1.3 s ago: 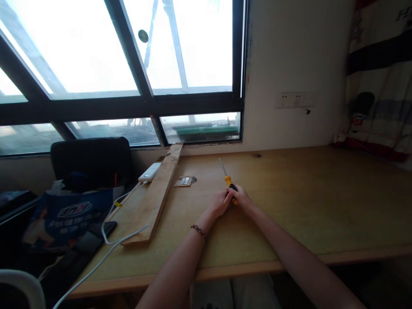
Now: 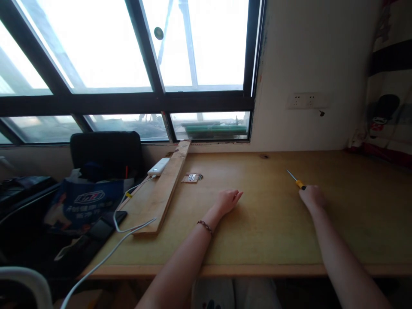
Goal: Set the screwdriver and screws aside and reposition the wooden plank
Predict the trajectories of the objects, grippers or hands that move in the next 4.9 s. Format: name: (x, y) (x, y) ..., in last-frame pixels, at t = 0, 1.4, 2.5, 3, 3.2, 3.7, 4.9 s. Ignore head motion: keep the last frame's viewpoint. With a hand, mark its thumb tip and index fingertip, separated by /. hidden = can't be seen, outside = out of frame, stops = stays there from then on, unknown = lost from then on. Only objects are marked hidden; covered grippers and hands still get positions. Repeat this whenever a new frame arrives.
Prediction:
small bunch of metal screws: (202, 178) (202, 178) hidden hidden (203, 179) (234, 178) (248, 185)
left hand: (242, 193)/(237, 200) (240, 193)/(236, 199) (201, 178)/(201, 177) (203, 179)/(202, 180) (203, 179)/(202, 180) (235, 179)/(235, 183) (249, 190)/(251, 192)

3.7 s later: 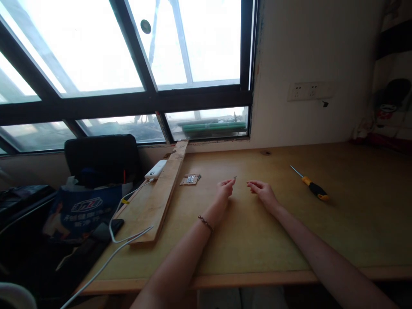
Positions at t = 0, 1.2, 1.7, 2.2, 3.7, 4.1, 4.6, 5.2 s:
small bunch of metal screws: (234, 179) (250, 186) (277, 181) hidden hidden hidden hidden hidden
left hand: (235, 179)/(235, 183) (251, 191)/(253, 192) (238, 185)/(236, 184) (202, 179)/(199, 177) (202, 180)/(201, 182) stops
right hand: (249, 184)/(247, 183) (249, 188)/(249, 186) (276, 182)/(277, 181) (291, 186)/(295, 185) (290, 182)/(294, 183) (282, 177)/(286, 177) stops

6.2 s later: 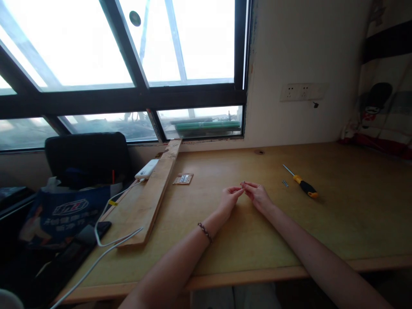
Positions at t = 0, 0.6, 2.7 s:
small bunch of metal screws: (242, 185) (251, 180) hidden
left hand: (245, 189)/(244, 190) (242, 189)/(240, 186) (226, 181)/(228, 189)
right hand: (243, 185)/(243, 183) (252, 181)/(252, 181) (263, 181)/(264, 183)

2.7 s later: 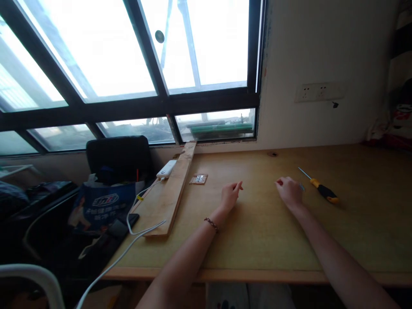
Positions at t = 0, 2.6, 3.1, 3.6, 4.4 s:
long wooden plank: hidden (172, 186) (183, 187) (197, 188) (243, 190)
left hand: (240, 182)/(241, 190) (165, 184)/(166, 186) unknown

